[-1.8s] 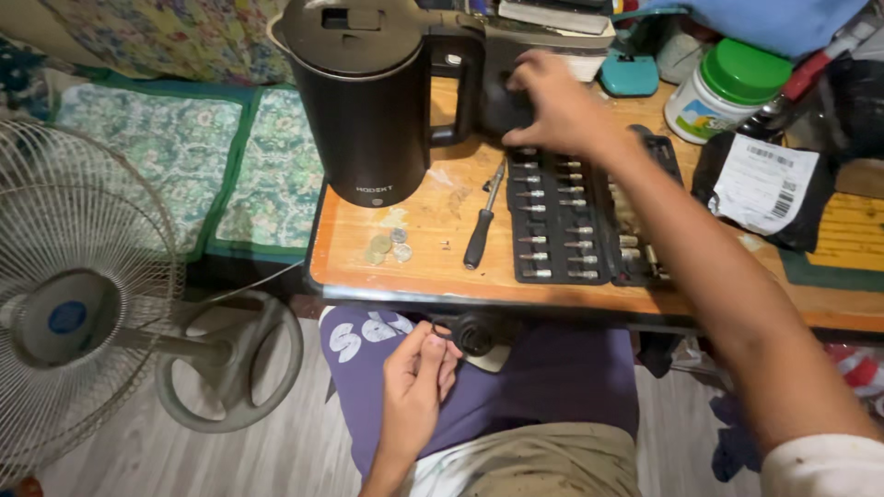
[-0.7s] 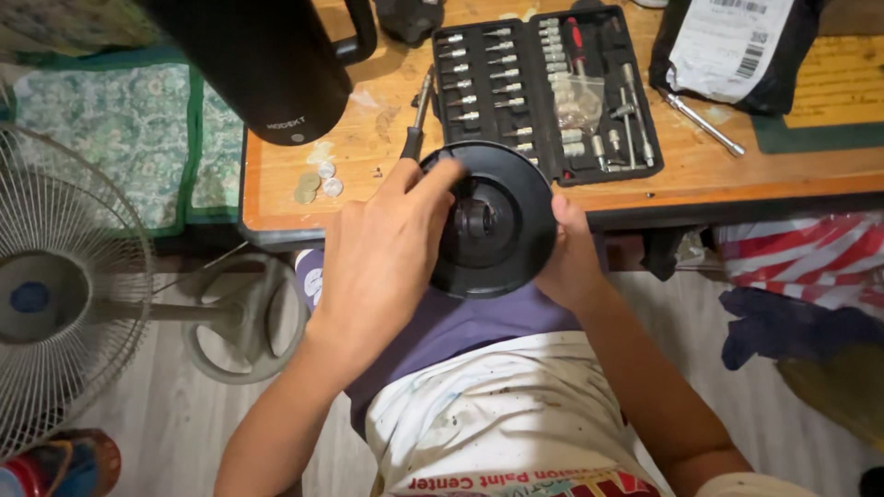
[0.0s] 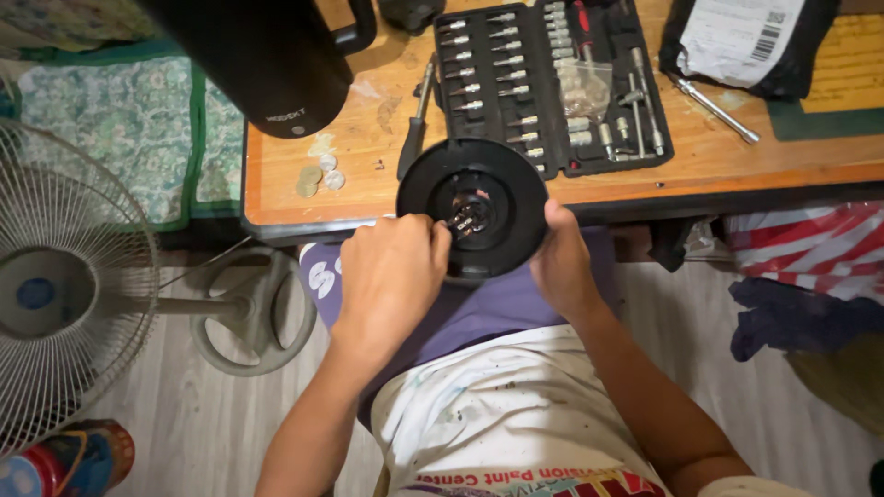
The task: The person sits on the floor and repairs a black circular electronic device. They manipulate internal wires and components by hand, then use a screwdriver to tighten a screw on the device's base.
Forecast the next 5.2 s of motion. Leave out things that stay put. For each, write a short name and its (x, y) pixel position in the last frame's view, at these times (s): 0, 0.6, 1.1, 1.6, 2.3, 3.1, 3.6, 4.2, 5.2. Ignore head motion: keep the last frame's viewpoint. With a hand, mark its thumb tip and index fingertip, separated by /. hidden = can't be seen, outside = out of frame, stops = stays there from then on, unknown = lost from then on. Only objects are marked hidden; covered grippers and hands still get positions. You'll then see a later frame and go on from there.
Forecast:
round black kettle base: (472, 208) (492, 191) (491, 190) (466, 228) (467, 273) (445, 226) (444, 223) (432, 214) (429, 228)
small black connector with wires: (472, 217) (486, 201) (487, 201) (464, 237) (469, 292) (462, 235) (453, 232) (451, 225) (435, 224)
left hand: (444, 226)/(423, 249) (442, 236)/(419, 191) (402, 258)/(404, 275) (386, 255)/(378, 269) (403, 260)/(383, 254) (393, 253)/(394, 251) (396, 266)/(395, 253) (393, 261)/(388, 247) (393, 258)/(387, 252)
right hand: (553, 200)/(511, 184) (506, 194)/(516, 160) (514, 190)/(520, 156) (492, 207)/(485, 181) (475, 273)/(452, 233) (466, 251)/(472, 210) (463, 244)/(454, 209) (467, 221)/(469, 208) (453, 210)/(456, 202)

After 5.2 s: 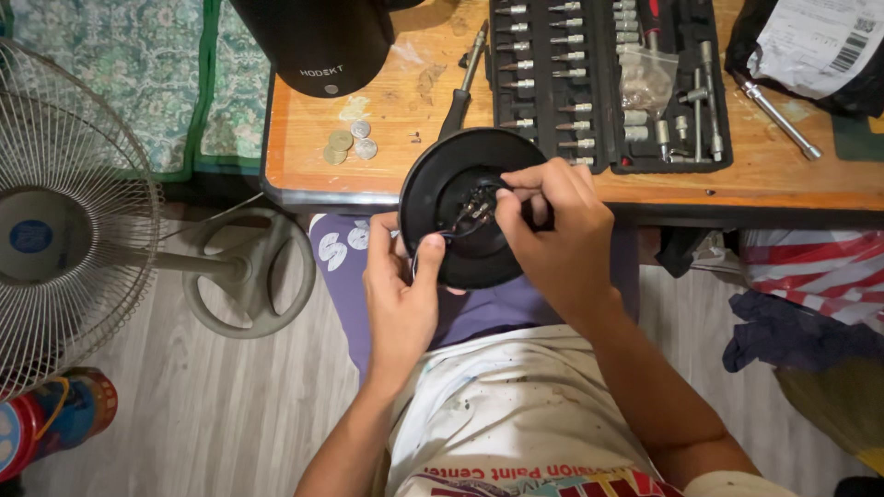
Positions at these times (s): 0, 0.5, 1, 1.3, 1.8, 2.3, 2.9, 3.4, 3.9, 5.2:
round black kettle base: (477, 207) (475, 206) (468, 212) (469, 211) (476, 212) (474, 199) (467, 202) (465, 204) (474, 209) (458, 180)
small black connector with wires: (486, 204) (497, 217) (469, 217) (469, 218) (475, 219) (480, 214) (475, 207) (472, 212) (488, 211) (515, 159)
left hand: (436, 236)/(428, 229) (437, 229)/(420, 223) (437, 242)/(420, 230) (440, 250)/(418, 238) (446, 250)/(423, 233) (445, 253)/(419, 227) (442, 251)/(417, 223) (437, 248)/(417, 218) (436, 248)/(425, 222) (431, 252)/(423, 210)
right hand: (507, 190)/(514, 182) (515, 211)/(522, 196) (487, 211)/(486, 189) (493, 211)/(490, 190) (505, 209)/(499, 192) (506, 204)/(502, 190) (504, 207)/(489, 182) (497, 225)/(466, 191) (505, 232)/(489, 186) (540, 150)/(524, 132)

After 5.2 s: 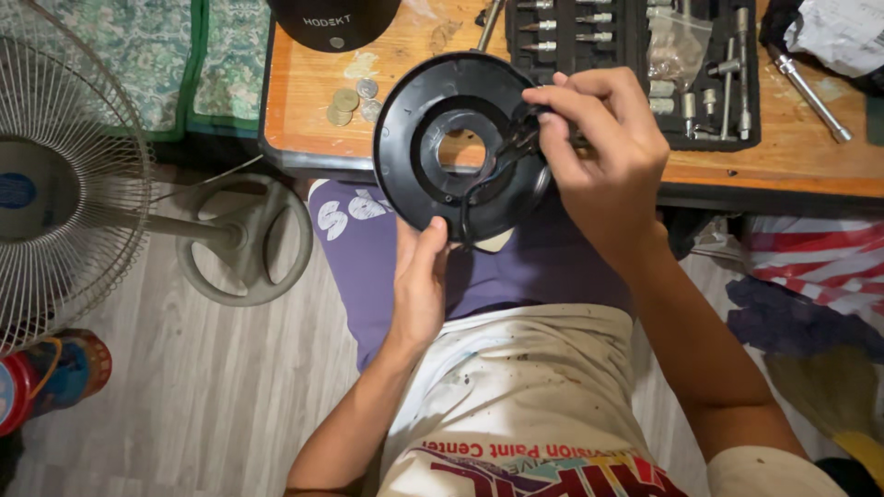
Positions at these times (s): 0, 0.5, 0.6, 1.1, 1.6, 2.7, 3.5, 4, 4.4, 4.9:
round black kettle base: (464, 148) (465, 146) (462, 149) (469, 151) (482, 155) (458, 141) (441, 165) (458, 177) (457, 173) (456, 160)
small black connector with wires: (529, 124) (546, 112) (542, 114) (512, 121) (492, 138) (476, 151) (449, 182) (456, 189) (457, 183) (476, 156)
left hand: (434, 223)/(425, 179) (481, 233)/(449, 179) (482, 236)/(451, 186) (479, 229)/(434, 177) (478, 226)/(445, 202) (452, 216)/(411, 183) (446, 211)/(389, 192) (461, 223)/(404, 199) (460, 219)/(403, 193) (436, 219)/(404, 188)
right hand: (556, 116)/(541, 94) (572, 104)/(560, 85) (569, 105)/(556, 80) (537, 120)/(524, 96) (518, 148)/(494, 108) (482, 198)/(488, 125) (469, 206)/(455, 166) (479, 181)/(473, 160) (473, 182)/(474, 155) (465, 179)/(487, 129)

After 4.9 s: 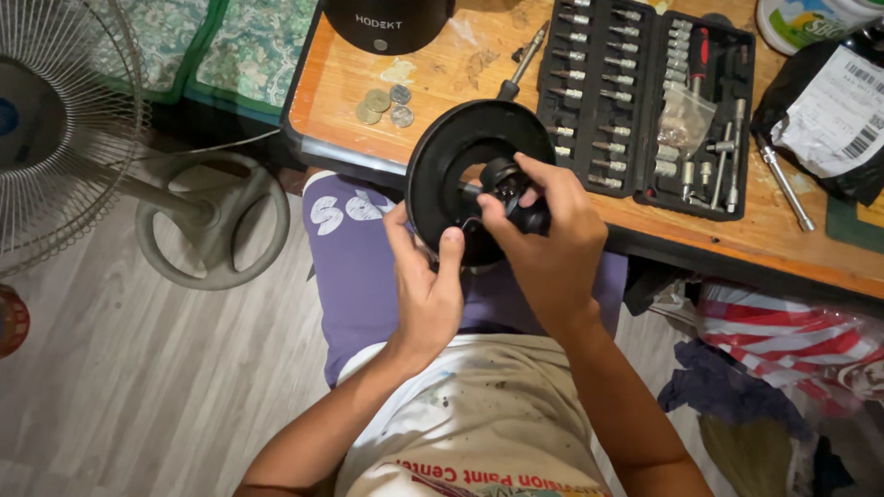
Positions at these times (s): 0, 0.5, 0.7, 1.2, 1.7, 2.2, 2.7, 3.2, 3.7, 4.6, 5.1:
round black kettle base: (481, 181) (487, 183) (492, 180) (490, 182) (507, 183) (506, 193) (498, 192) (492, 189) (480, 174) (459, 157) (455, 163)
small black connector with wires: (504, 181) (532, 163) (539, 152) (546, 147) (558, 136) (551, 139) (522, 162) (516, 176) (519, 174) (519, 181) (500, 184)
left hand: (452, 232)/(424, 196) (454, 234)/(434, 209) (465, 238)/(441, 210) (471, 240)/(445, 213) (473, 240)/(467, 207) (486, 251)/(463, 199) (481, 244)/(458, 199) (469, 234)/(452, 198) (451, 221)/(432, 189) (429, 205)/(409, 187) (457, 203)/(416, 174)
right hand: (488, 200)/(521, 158) (512, 178)/(552, 140) (520, 168)/(562, 131) (525, 162)/(570, 122) (536, 151)/(584, 120) (531, 153)/(578, 124) (505, 178)/(540, 147) (505, 199)/(526, 145) (517, 201)/(540, 149) (514, 196)/(538, 153) (497, 199)/(514, 157)

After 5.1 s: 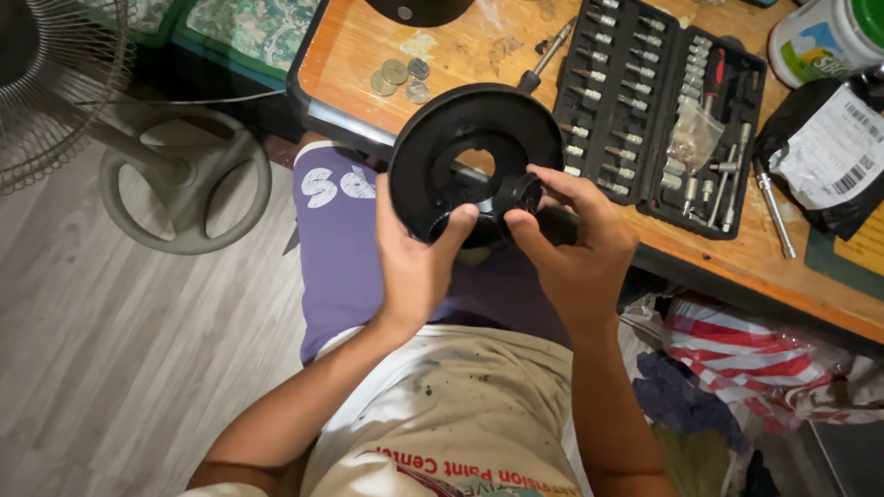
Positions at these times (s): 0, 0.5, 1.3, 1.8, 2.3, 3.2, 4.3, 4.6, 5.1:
round black kettle base: (477, 166) (477, 167) (483, 178) (480, 177) (480, 177) (490, 186) (463, 180) (469, 180) (477, 187)
small black connector with wires: (519, 196) (511, 204) (510, 193) (490, 198) (487, 190) (492, 196) (467, 189) (470, 186) (479, 193)
left hand: (472, 208)/(433, 169) (468, 202)/(439, 164) (473, 209)/(435, 167) (465, 205)/(434, 174) (466, 205)/(431, 178) (466, 219)/(435, 194) (448, 202)/(411, 182) (452, 209)/(416, 179) (458, 197)/(435, 165)
right hand: (513, 211)/(539, 171) (501, 218)/(526, 179) (498, 211)/(524, 166) (474, 219)/(512, 162) (490, 206)/(501, 171) (498, 221)/(512, 182) (490, 220)/(538, 174) (500, 216)/(558, 149) (512, 207)/(555, 137)

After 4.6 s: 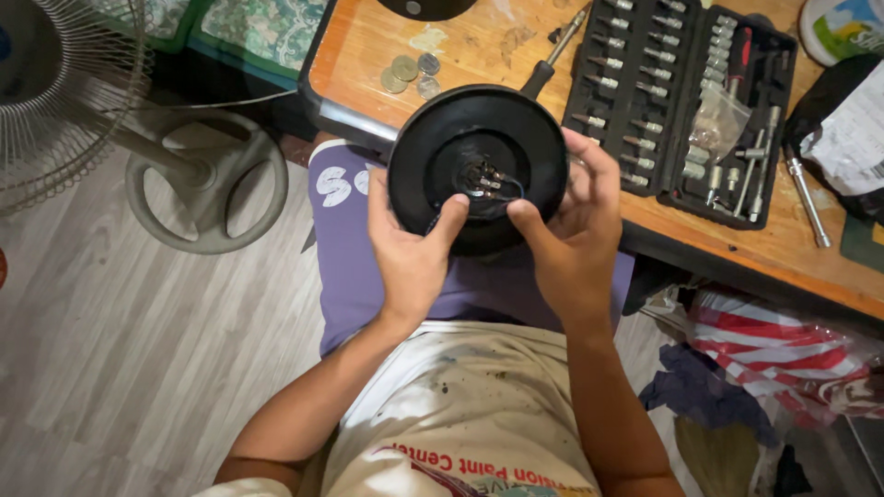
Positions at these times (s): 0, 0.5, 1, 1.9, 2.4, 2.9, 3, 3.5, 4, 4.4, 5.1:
round black kettle base: (478, 170) (486, 177) (476, 173) (466, 169) (478, 187) (481, 186) (484, 185) (475, 189) (480, 194) (489, 196) (522, 182)
small black connector with wires: (479, 177) (489, 183) (474, 178) (465, 172) (477, 197) (481, 195) (483, 194) (478, 196) (482, 201) (487, 203) (522, 185)
left hand: (462, 201)/(425, 171) (468, 188)/(443, 156) (457, 185)/(433, 138) (457, 180)/(427, 141) (464, 191)/(446, 167) (467, 191)/(451, 163) (467, 192)/(449, 159) (471, 195)/(457, 159) (475, 199)/(462, 162) (477, 203)/(468, 167) (485, 222)/(479, 184)
right hand: (510, 206)/(568, 134) (522, 196)/(565, 123) (508, 182)/(537, 117) (481, 167)/(501, 128) (491, 194)/(514, 158) (491, 186)/(511, 150) (494, 186)/(516, 154) (491, 193)/(508, 165) (496, 204)/(513, 170) (499, 201)/(520, 170) (532, 187)/(561, 153)

